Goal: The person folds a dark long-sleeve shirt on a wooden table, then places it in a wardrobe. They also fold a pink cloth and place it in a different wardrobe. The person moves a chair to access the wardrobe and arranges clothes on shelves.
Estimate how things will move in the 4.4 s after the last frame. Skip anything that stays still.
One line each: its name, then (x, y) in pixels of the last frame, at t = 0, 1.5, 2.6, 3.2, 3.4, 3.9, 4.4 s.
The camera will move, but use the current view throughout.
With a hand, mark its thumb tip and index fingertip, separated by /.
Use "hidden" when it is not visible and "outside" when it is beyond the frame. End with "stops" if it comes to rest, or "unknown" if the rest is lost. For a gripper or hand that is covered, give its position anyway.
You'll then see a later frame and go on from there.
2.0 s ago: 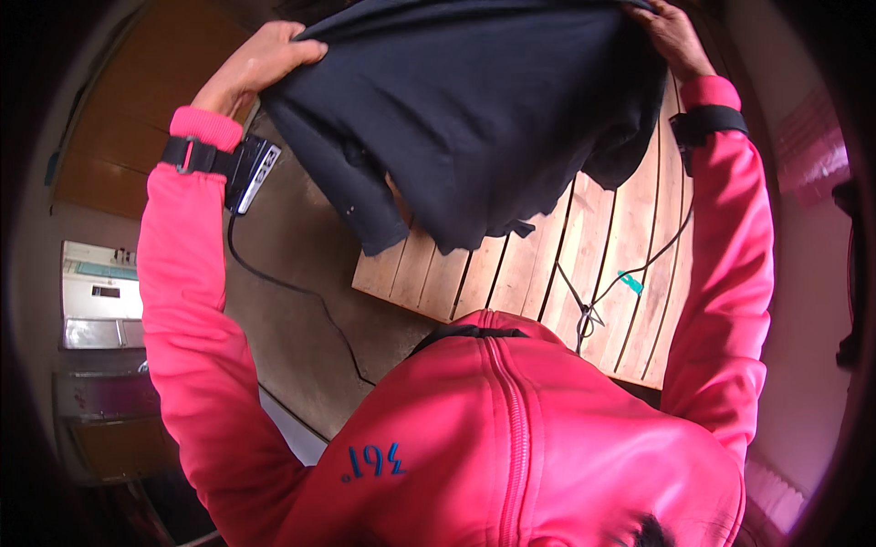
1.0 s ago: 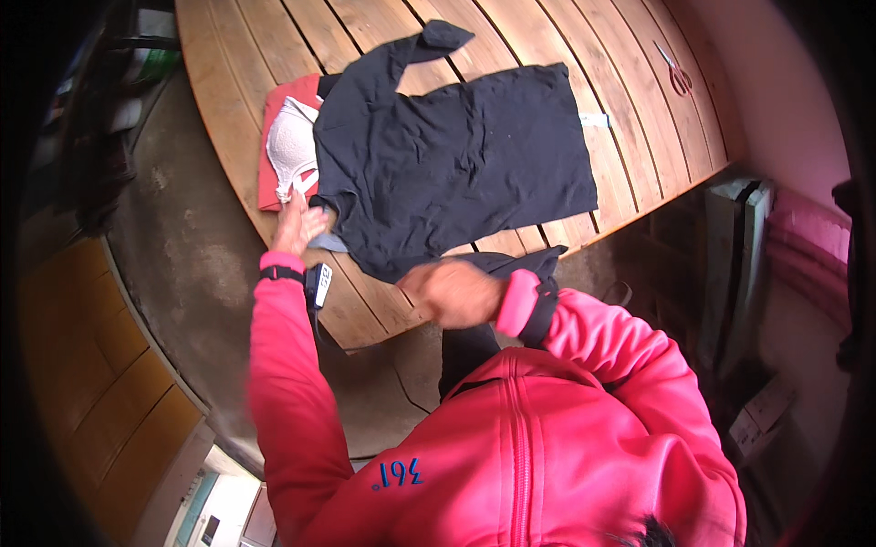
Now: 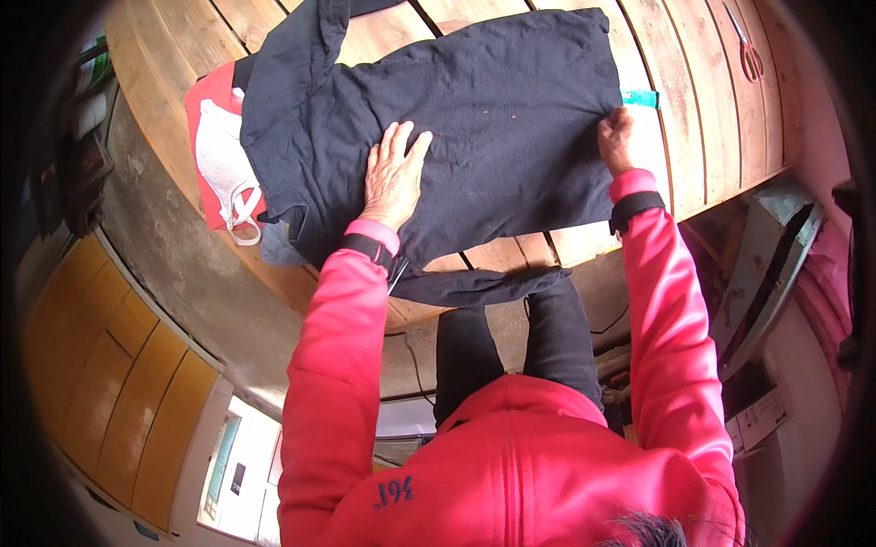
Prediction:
dark long-sleeve shirt: (445, 144) (432, 145) (425, 156) (437, 149) stops
left hand: (416, 162)/(427, 133) (310, 196)/(289, 215) (301, 204)/(276, 214) (298, 203)/(301, 205) (307, 191)/(308, 202) (275, 211)/(286, 212) (298, 199)/(289, 201)
right hand: (603, 122)/(606, 124) (596, 103)/(636, 97) (612, 107)/(632, 101) (611, 107)/(617, 102) (612, 108)/(619, 100) (609, 108)/(610, 103) (588, 122)/(593, 115)

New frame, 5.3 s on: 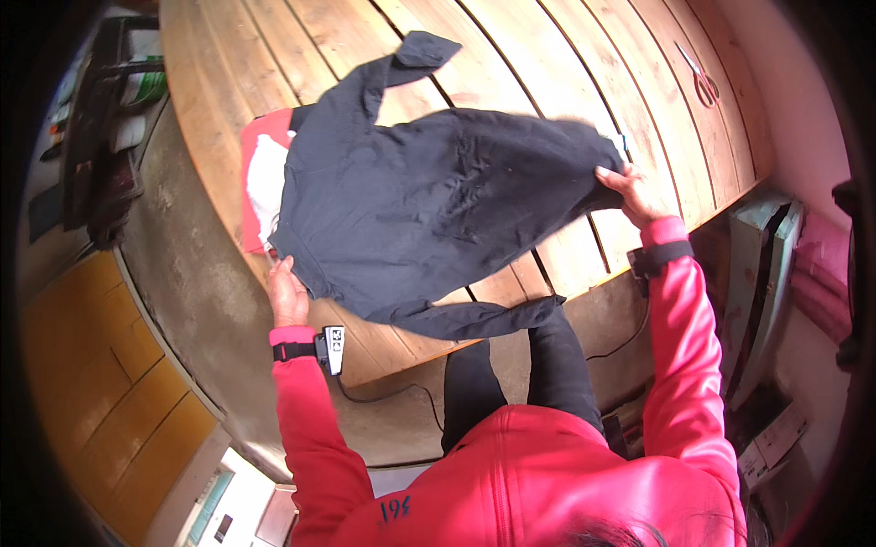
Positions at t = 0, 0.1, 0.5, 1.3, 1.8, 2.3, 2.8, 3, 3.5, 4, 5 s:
dark long-sleeve shirt: (438, 198) (418, 214) hidden outside (444, 199) (470, 244) (444, 241) (442, 236) (445, 238) (437, 232) (431, 189)
left hand: (288, 256)/(290, 248) (255, 271)/(255, 260) unknown
right hand: (598, 166)/(594, 163) (649, 168)/(637, 158) unknown

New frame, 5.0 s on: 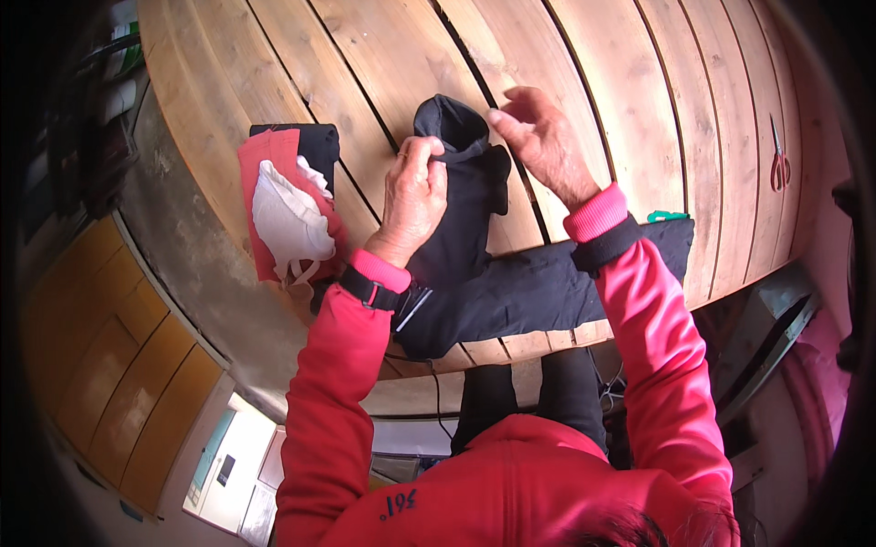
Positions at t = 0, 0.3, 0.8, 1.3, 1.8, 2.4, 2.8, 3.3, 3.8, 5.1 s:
left hand: (435, 162)/(436, 147) (435, 178)/(433, 189) (444, 162)/(435, 159) (409, 166)/(390, 171) (425, 160)/(419, 177) (424, 192)/(429, 183) (448, 231)/(445, 225) (447, 221)/(444, 211) (443, 179)/(421, 174) (429, 86)/(433, 87)
right hand: (496, 124)/(506, 102) (487, 152)/(478, 142) (482, 158)/(481, 149) (483, 162)/(483, 140) (470, 207)/(457, 191) (494, 193)/(488, 182) (513, 175)/(514, 172) (497, 224)/(498, 210) (505, 190)/(511, 187) (509, 119)/(510, 103)

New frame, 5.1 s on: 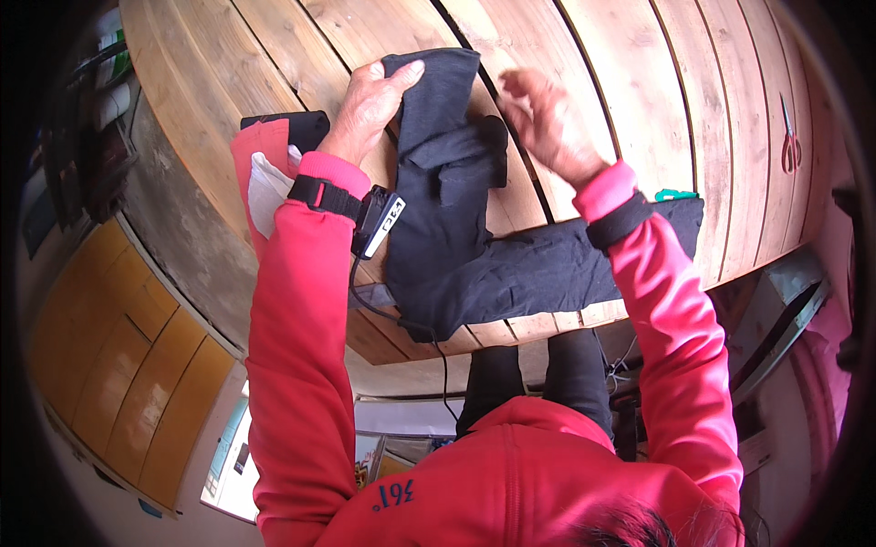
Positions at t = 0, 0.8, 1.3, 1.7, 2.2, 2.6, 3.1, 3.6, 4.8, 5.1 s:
dark long-sleeve shirt: (476, 264) (471, 264) (462, 279) (467, 273) (479, 286) (487, 283) (492, 293) (516, 267) (530, 262) (575, 286)
left hand: (419, 66)/(423, 66) (403, 71)/(413, 71) (422, 77)/(438, 82) (415, 77)/(427, 67) (449, 242)/(436, 198) (419, 255)/(406, 223) (426, 324)/(444, 312) (450, 326)/(456, 315) (432, 343)/(434, 336) (532, 373)/(533, 366)
right hand: (504, 95)/(505, 79) (470, 160)/(460, 139) (467, 234)/(439, 214) (457, 91)/(446, 62) (412, 108)/(433, 88) (472, 365)/(454, 360) (472, 410)/(459, 405) (465, 329)/(452, 316) (459, 317)/(459, 283) (538, 329)/(532, 290)

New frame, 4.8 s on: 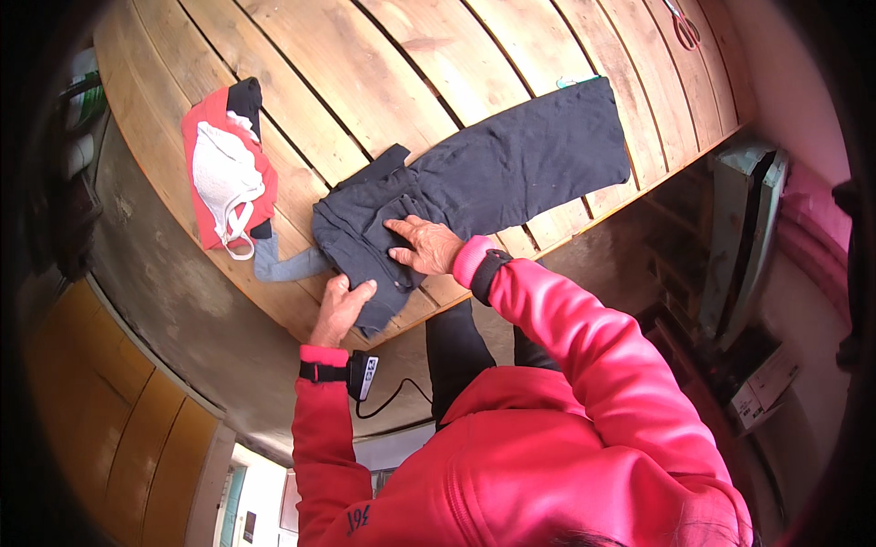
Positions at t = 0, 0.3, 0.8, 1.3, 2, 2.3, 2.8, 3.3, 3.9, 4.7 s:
dark long-sleeve shirt: (458, 185) (500, 171) (575, 142) (553, 146) (514, 144) (436, 164) (399, 210) (392, 211) (413, 171) (412, 176)
white bra: (226, 175) (226, 175) (226, 175) (226, 175) (226, 175) (226, 175) (234, 164) (208, 186) (352, 222) (369, 218)
left hand: (371, 285)/(373, 280) (474, 255)/(475, 253) (549, 169)/(530, 155) (487, 159)/(469, 167) (442, 192)/(450, 168) (247, 196)/(251, 198) (231, 186)/(238, 186) (186, 205)/(189, 197) (313, 248)/(326, 243) (362, 251)/(365, 244)
right hand: (397, 254)/(391, 222) (471, 218)/(461, 197) (675, 142)/(655, 141) (579, 179)/(581, 184) (595, 150)/(573, 137) (538, 159)/(510, 143) (468, 209)/(464, 176) (452, 201)/(445, 176) (416, 212)/(405, 185) (401, 244)/(400, 203)

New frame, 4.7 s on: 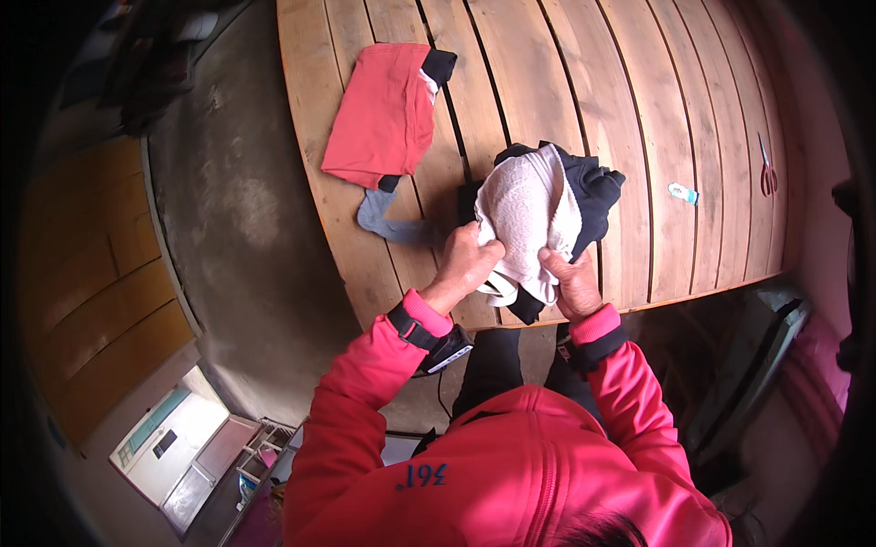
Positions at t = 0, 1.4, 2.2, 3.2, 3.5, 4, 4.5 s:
dark long-sleeve shirt: (582, 205) (504, 182) (432, 189) (372, 125) stops
white bra: (527, 219) (562, 191) (483, 176) (376, 106) stops
coral pink folded cloth: (381, 116) (368, 115) (262, 160) (279, 331) (276, 322) (399, 443) (413, 534)
left hand: (496, 243)/(496, 239) (322, 127)/(330, 126) (206, 167)/(207, 154) (257, 369)/(261, 353) (261, 357)/(263, 328) (390, 428)/(383, 412) (407, 497)/(401, 494)
right hand: (544, 250)/(548, 221) (601, 222)/(598, 194) (533, 193)/(527, 168) (422, 129)/(439, 131) (396, 254)/(362, 267) (421, 411)/(385, 382) (446, 514)/(424, 525)

